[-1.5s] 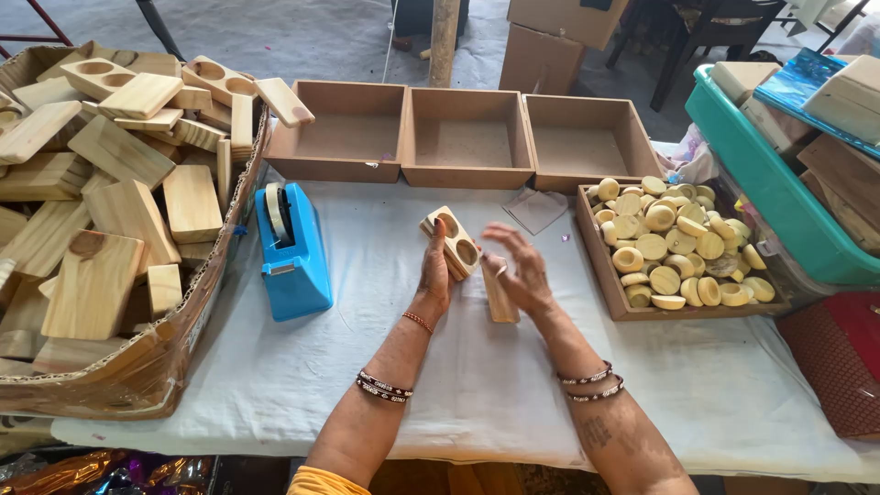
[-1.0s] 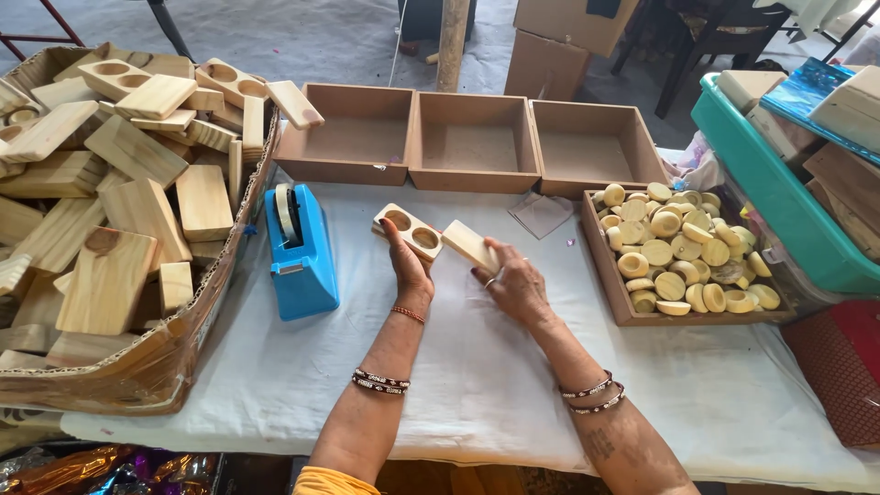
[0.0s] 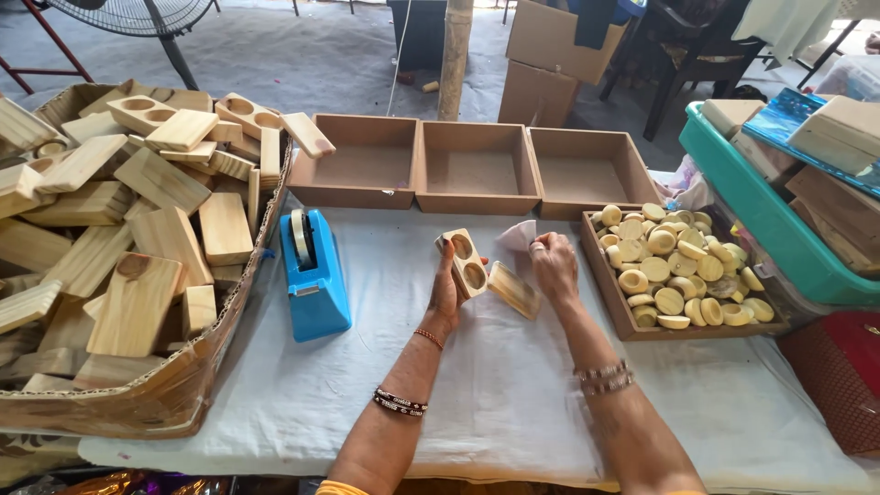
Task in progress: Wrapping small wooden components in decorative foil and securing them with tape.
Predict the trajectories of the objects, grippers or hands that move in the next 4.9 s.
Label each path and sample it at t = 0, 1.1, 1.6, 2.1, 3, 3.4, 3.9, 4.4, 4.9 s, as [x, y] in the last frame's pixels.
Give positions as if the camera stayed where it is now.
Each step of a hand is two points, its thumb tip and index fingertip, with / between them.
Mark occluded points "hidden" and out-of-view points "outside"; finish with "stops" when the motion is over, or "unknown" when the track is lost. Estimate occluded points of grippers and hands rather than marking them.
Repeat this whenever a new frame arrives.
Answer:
two-hole wooden box with swivel lid: [466, 264] [495, 279] [494, 287] [498, 301] [475, 268] [496, 282] [466, 303] [472, 362] [494, 350]
small pinkish sandpaper piece: [518, 237] hidden [513, 249] [505, 256] [494, 267] [522, 253] [516, 271] [507, 261] [523, 247]
left hand: [446, 241]/[468, 242] [478, 257]/[507, 255] [480, 261]/[509, 262] [488, 268]/[512, 261] [455, 248]/[475, 232] [476, 261]/[500, 246] [435, 250]/[468, 248] [506, 285]/[519, 284] [486, 263]/[507, 262]
right hand: [536, 243]/[538, 242] [526, 257]/[522, 249] [513, 266]/[507, 251] [515, 272]/[509, 255] [499, 273]/[494, 260] [525, 259]/[519, 248] [522, 261]/[518, 259] [515, 269]/[518, 259] [516, 267]/[510, 255]

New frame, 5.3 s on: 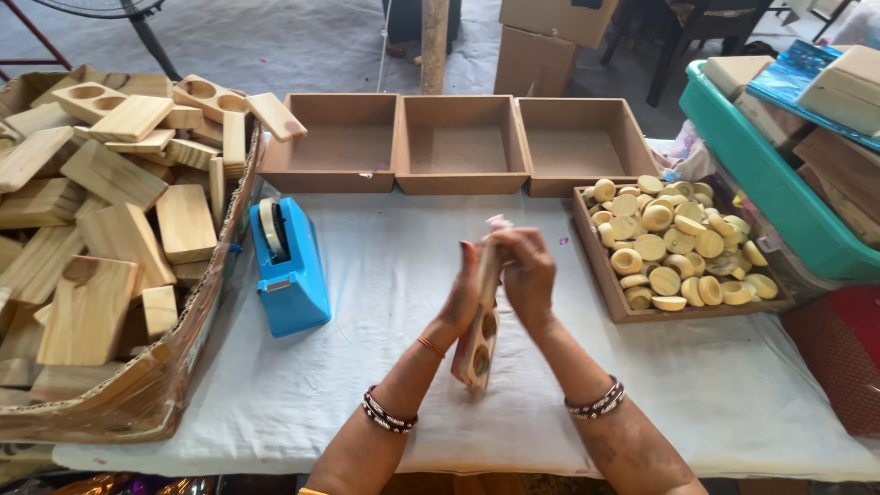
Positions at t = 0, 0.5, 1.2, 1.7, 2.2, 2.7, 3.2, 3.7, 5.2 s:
two-hole wooden box with swivel lid: [478, 337] [467, 343] [468, 331] [463, 326] [464, 330] [467, 334] [462, 328] [459, 334] [443, 261]
small pinkish sandpaper piece: [498, 226] [501, 226] hidden hidden [486, 235] [491, 226] [502, 221] [496, 221] [460, 295]
left hand: [463, 247]/[503, 246] [502, 255]/[502, 233] [445, 233]/[482, 235] [450, 231]/[475, 234] [452, 236]/[486, 233] [473, 238]/[483, 219] [466, 237]/[482, 222] [461, 243]/[488, 228] [422, 231]/[430, 216]
right hand: [501, 249]/[493, 237] [511, 244]/[501, 231] [480, 263]/[468, 252] [481, 259]/[472, 248] [500, 255]/[486, 240] [505, 248]/[497, 236] [507, 237]/[503, 228] [510, 233]/[504, 221] [474, 254]/[461, 243]

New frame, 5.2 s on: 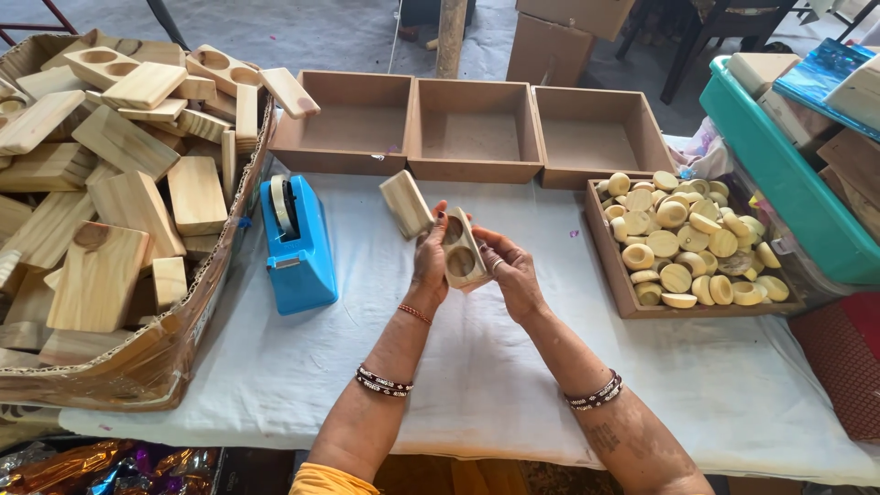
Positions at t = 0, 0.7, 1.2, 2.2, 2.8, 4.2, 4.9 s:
two-hole wooden box with swivel lid: [458, 247] [444, 242] [466, 265] [478, 266] [440, 239] [478, 236] [458, 220]
small pinkish sandpaper piece: [474, 282] [462, 251] [480, 234] [497, 243] [473, 268] [513, 220] [475, 233]
left hand: [439, 216]/[447, 202] [428, 209]/[442, 204] [455, 225]/[477, 225] [467, 228]/[482, 232] [423, 217]/[421, 207] [439, 215]/[479, 217] [442, 214]/[461, 209]
right hand: [491, 242]/[478, 230] [483, 261]/[471, 249] [500, 250]/[490, 231] [504, 246]/[497, 235] [470, 267]/[468, 243] [525, 241]/[516, 216] [491, 264]/[476, 239]

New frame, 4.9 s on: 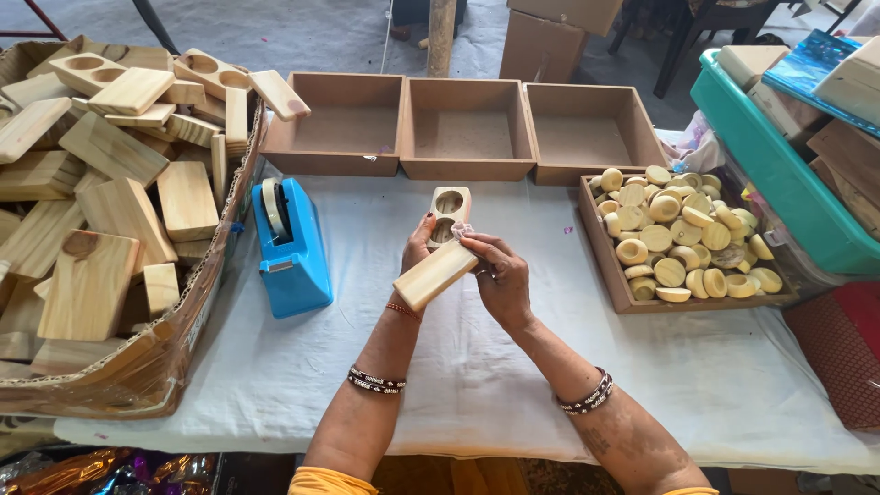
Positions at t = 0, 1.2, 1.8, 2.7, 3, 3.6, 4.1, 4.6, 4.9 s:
two-hole wooden box with swivel lid: [447, 220] [470, 226] [479, 223] [467, 226] [473, 229] [476, 231] [461, 219] [438, 210] [423, 207]
small pinkish sandpaper piece: [463, 232] [456, 241] [462, 237] [477, 240] [490, 227] [478, 245] [461, 243] [496, 232] [495, 239]
left hand: [431, 215]/[449, 209] [441, 222]/[458, 206] [451, 221]/[472, 208] [438, 218]/[461, 213] [444, 221]/[467, 216] [451, 223]/[470, 215] [429, 218]/[449, 213] [405, 210]/[433, 203] [395, 205]/[426, 207]
right hand: [480, 263]/[464, 238] [477, 255]/[465, 240] [474, 259]/[463, 248] [480, 248]/[472, 238] [500, 238]/[494, 226] [499, 247]/[483, 233] [477, 244]/[474, 236] [502, 233]/[499, 225] [464, 272]/[449, 241]

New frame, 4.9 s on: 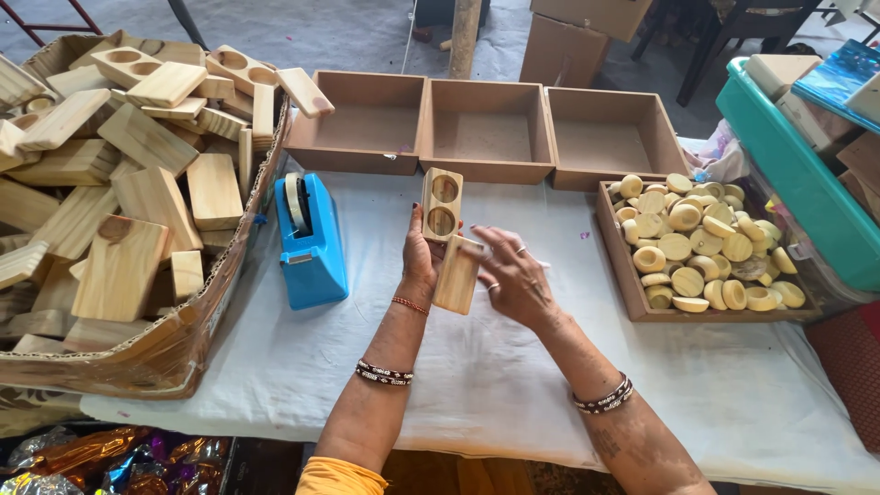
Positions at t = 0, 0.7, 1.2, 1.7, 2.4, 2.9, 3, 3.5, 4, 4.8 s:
two-hole wooden box with swivel lid: [441, 208] [447, 211] [483, 218] [493, 229] [493, 247] [478, 254] [458, 238] [481, 234] [472, 235] [501, 265]
small pinkish sandpaper piece: [513, 242] [512, 258] [510, 271] [510, 271] [510, 271] [510, 271] [495, 258] [465, 273] [461, 279] [527, 236]
left hand: [413, 205]/[444, 208] [425, 209]/[457, 201] [431, 203]/[456, 204] [482, 233]/[456, 199] [464, 216]/[470, 225] [477, 237]/[488, 233] [453, 217]/[459, 213] [463, 225]/[478, 216] [450, 220]/[463, 208] [510, 255]/[505, 233]
right hand: [480, 275]/[466, 242] [477, 274]/[471, 238] [538, 237]/[538, 228] [531, 232]/[521, 209] [515, 256]/[509, 220] [501, 255]/[503, 215] [498, 261]/[507, 226] [469, 270]/[466, 257] [466, 270]/[467, 263] [533, 226]/[532, 221]

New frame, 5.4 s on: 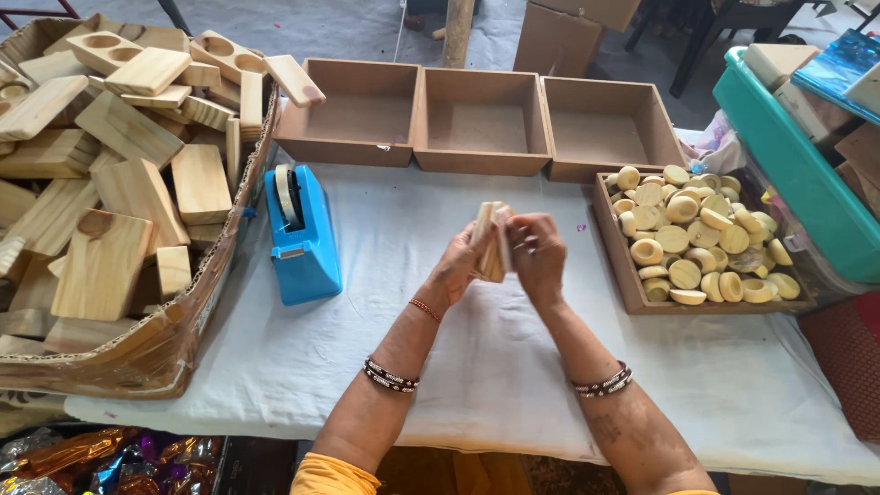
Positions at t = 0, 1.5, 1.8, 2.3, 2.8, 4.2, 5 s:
two-hole wooden box with swivel lid: [488, 242] [466, 227] [503, 251] [466, 237] [479, 242] [459, 228] [448, 228]
small pinkish sandpaper piece: [503, 238] [469, 276] [524, 218] [483, 258] [497, 248] [476, 273] [469, 276]
left hand: [491, 226]/[498, 221] [442, 210]/[461, 202] [484, 226]/[498, 218] [444, 208]/[467, 215] [487, 223]/[490, 211] [438, 207]/[446, 196] [421, 209]/[425, 207]
right hand: [517, 238]/[511, 223] [485, 264]/[475, 255] [524, 225]/[523, 221] [487, 250]/[482, 240] [504, 237]/[499, 223] [487, 262]/[476, 250] [487, 269]/[472, 253]

